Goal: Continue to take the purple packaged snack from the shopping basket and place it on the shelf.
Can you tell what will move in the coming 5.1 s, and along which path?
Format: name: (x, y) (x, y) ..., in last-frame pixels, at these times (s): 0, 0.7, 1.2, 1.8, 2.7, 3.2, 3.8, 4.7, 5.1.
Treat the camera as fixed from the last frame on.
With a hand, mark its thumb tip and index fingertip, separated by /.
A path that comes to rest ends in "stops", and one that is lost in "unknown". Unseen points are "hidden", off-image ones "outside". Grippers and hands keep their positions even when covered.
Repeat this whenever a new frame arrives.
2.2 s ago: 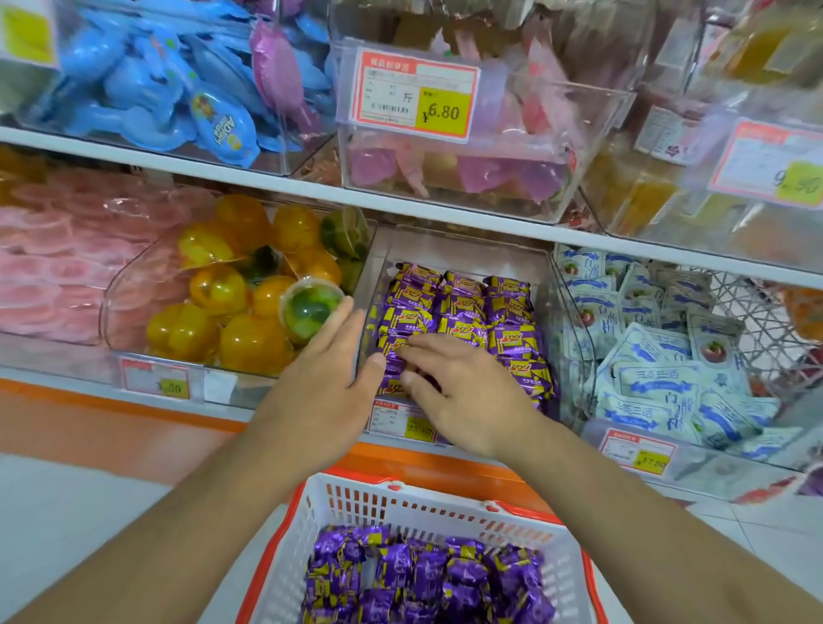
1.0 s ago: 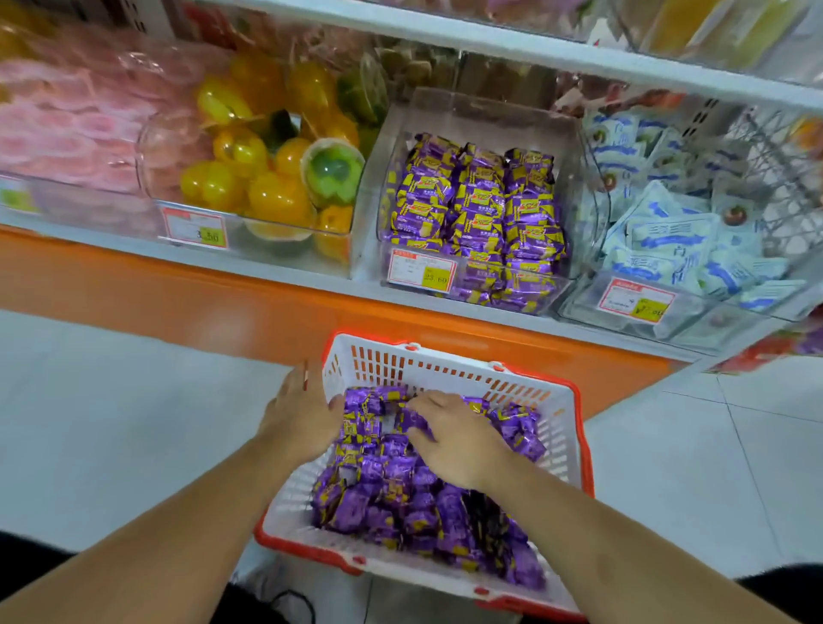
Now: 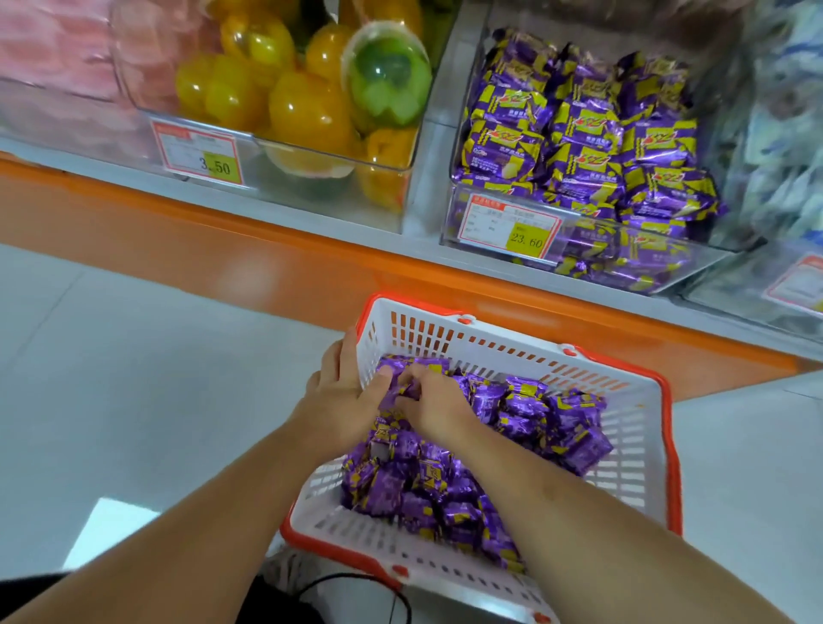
purple and yellow snack packet: (401, 390) (576, 329) (597, 147) (507, 178) (501, 169) stops
purple and yellow snack packet: hidden hidden hidden hidden hidden hidden hidden (358, 475) (418, 446)
left hand: (385, 366)/(353, 324) (563, 297)/(557, 286) (608, 164)/(552, 142) (486, 131)/(468, 29) (477, 166)/(474, 79) (390, 391)/(362, 341) (398, 387)/(351, 337) (401, 381)/(354, 336) (397, 370)/(353, 338)
right hand: (399, 398)/(403, 390) (590, 281)/(600, 258) (634, 164)/(658, 117) (526, 160)/(519, 144) (564, 193)/(552, 165) (481, 425)/(479, 414) (337, 494)/(365, 456) (372, 484)/(371, 479) (434, 440)/(438, 442)

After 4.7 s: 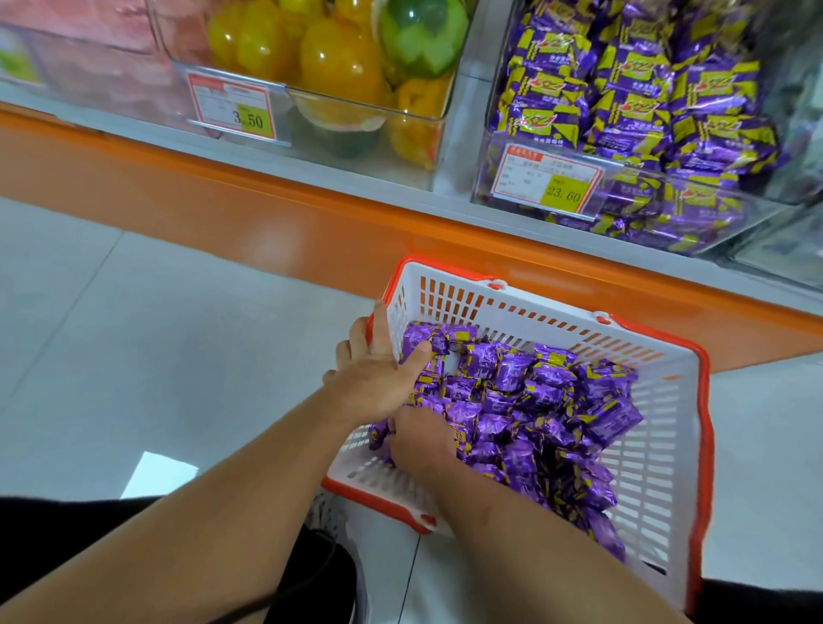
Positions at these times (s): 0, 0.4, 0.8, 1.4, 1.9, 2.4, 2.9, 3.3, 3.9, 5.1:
purple and yellow snack packet: (382, 435) (443, 411) (596, 261) (671, 149) (641, 164) (647, 136) (625, 160) (631, 173) (623, 152) (623, 152)
left hand: (428, 342)/(381, 298) (424, 331)/(381, 300) (582, 189)/(549, 250) (716, 147)/(746, 66) (690, 103)/(705, 82) (664, 97)/(693, 56) (684, 163)/(677, 147) (686, 169)/(666, 160) (425, 331)/(412, 276) (549, 300)/(548, 308)
right hand: (396, 441)/(396, 437) (459, 399)/(463, 401) (667, 284)/(701, 269) (775, 191)/outside (762, 179)/outside (673, 151)/(710, 75) (707, 164)/(674, 172) (714, 189)/(687, 149) (592, 377)/(584, 351) (627, 334)/(652, 270)

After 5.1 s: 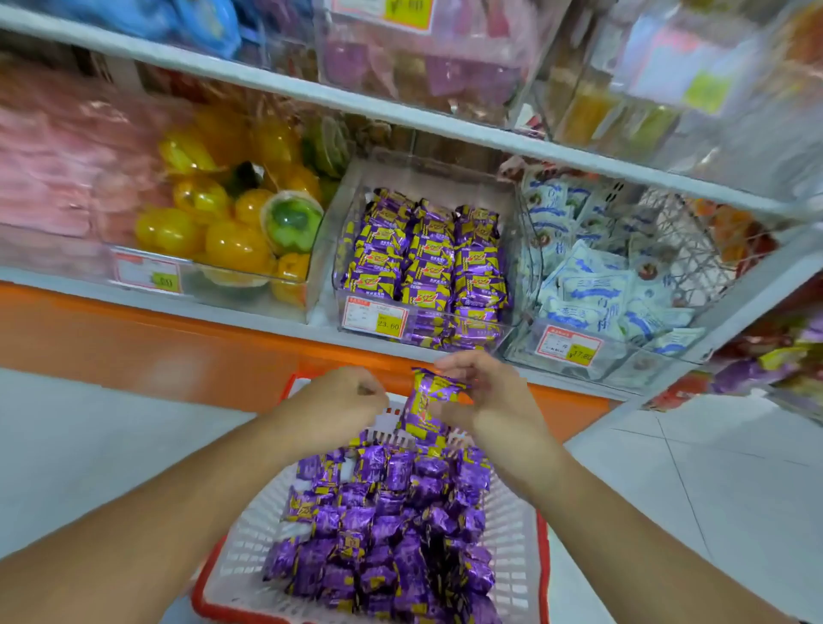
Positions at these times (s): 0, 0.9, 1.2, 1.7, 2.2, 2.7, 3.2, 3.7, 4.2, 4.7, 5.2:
purple and yellow snack packet: (431, 405) (481, 292) (483, 311) (481, 313) (490, 314) (476, 310) stops
purple and yellow snack packet: hidden hidden hidden hidden (319, 459) (319, 459) (319, 459) (313, 450) (313, 459) (364, 412) (422, 299)
left hand: (384, 399)/(386, 405) (478, 281)/(480, 268) (487, 298)/(488, 288) (484, 298)/(478, 287) (500, 333)/(496, 295) (478, 337)/(488, 298) (307, 404)/(298, 403) (285, 444)/(268, 422) (287, 445)/(268, 425) (322, 390)/(308, 418) (396, 299)/(404, 264)
right hand: (428, 416)/(436, 373) (545, 283)/(537, 237) (543, 293)/(535, 248) (536, 291)/(531, 249) (536, 293)/(532, 253) (517, 318)/(528, 267) (367, 472)/(365, 445) (293, 463)/(314, 431) (318, 462)/(323, 462) (379, 404)/(396, 393) (462, 335)/(451, 313)

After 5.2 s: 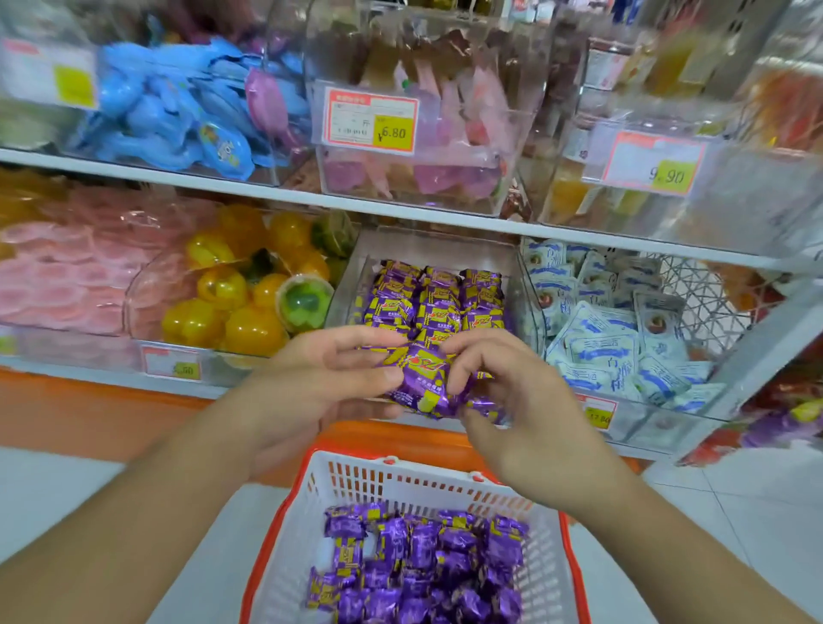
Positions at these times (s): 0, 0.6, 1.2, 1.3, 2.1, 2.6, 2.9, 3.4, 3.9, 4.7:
purple and yellow snack packet: (426, 381) (431, 347) (408, 259) (405, 262) (403, 268) stops
purple and yellow snack packet: hidden hidden hidden hidden hidden hidden (456, 542) (453, 541) (449, 477) (449, 336)
left hand: (400, 385)/(407, 346) (424, 357)/(421, 311) (401, 274)/(404, 265) (401, 272)/(410, 260) (409, 315)/(414, 299) (357, 576)/(371, 552) (411, 569)/(420, 535) (432, 574)/(441, 532) (436, 447)/(432, 455) (426, 329)/(423, 301)
right hand: (468, 414)/(455, 395) (441, 375)/(444, 328) (404, 268)/(405, 256) (409, 270)/(408, 245) (435, 316)/(430, 290) (462, 545)/(451, 520) (479, 562)/(479, 533) (448, 546)/(459, 523) (451, 495)/(453, 459) (453, 365)/(458, 317)

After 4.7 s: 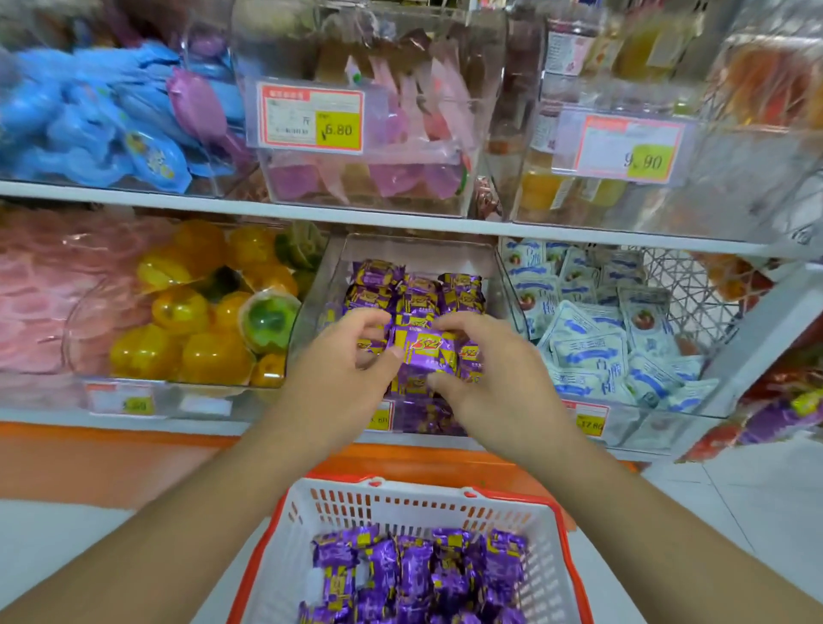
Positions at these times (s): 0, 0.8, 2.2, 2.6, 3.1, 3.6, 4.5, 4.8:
purple and yellow snack packet: (423, 349) (415, 280) stops
purple and yellow snack packet: hidden hidden hidden (511, 567) (491, 576) (473, 498) (463, 353) (466, 283)
left hand: (397, 344)/(393, 313) (408, 295)/(411, 264) (479, 578)/(478, 559) (514, 579)/(507, 535) (490, 595)/(489, 556) (442, 516)/(472, 478) (448, 382)/(450, 322) (450, 299)/(452, 260)
right hand: (429, 381)/(432, 328) (431, 286)/(419, 284) (533, 566)/(548, 519) (533, 562)/(548, 515) (528, 563)/(537, 522) (500, 445)/(485, 472) (457, 385)/(461, 324) (468, 301)/(471, 276)

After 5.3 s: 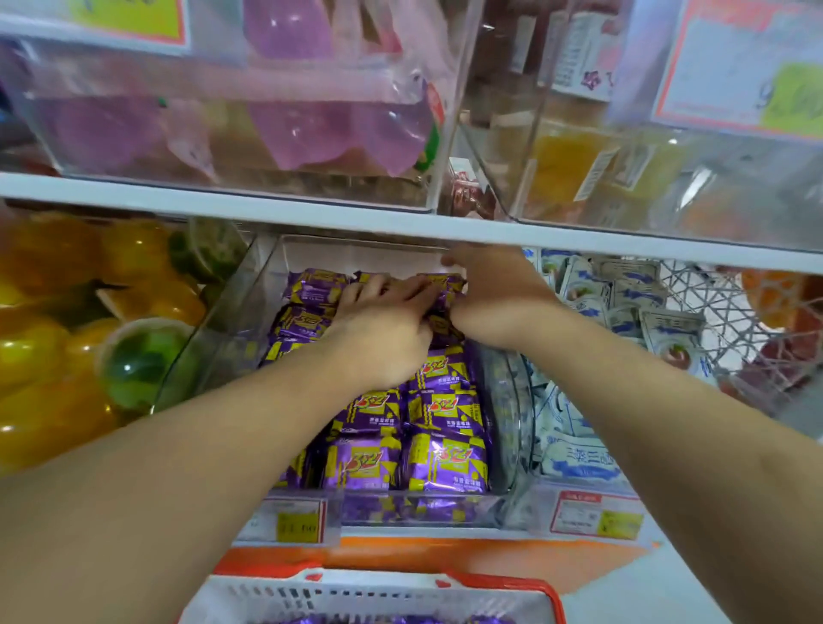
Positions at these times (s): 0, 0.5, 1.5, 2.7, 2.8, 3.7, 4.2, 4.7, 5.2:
purple and yellow snack packet: hidden hidden hidden outside outside (313, 420) (282, 322) (274, 325) (243, 368)
left hand: (424, 324)/(435, 283) (422, 316)/(427, 280) outside outside outside (232, 420)/(227, 327) (212, 455)/(212, 341) (233, 440)/(216, 343) (173, 608)/(192, 545)
right hand: (454, 301)/(441, 269) (448, 319)/(440, 299) outside outside outside (339, 439)/(362, 374) (309, 337)/(316, 307) (292, 349)/(293, 305) (307, 621)/(316, 580)

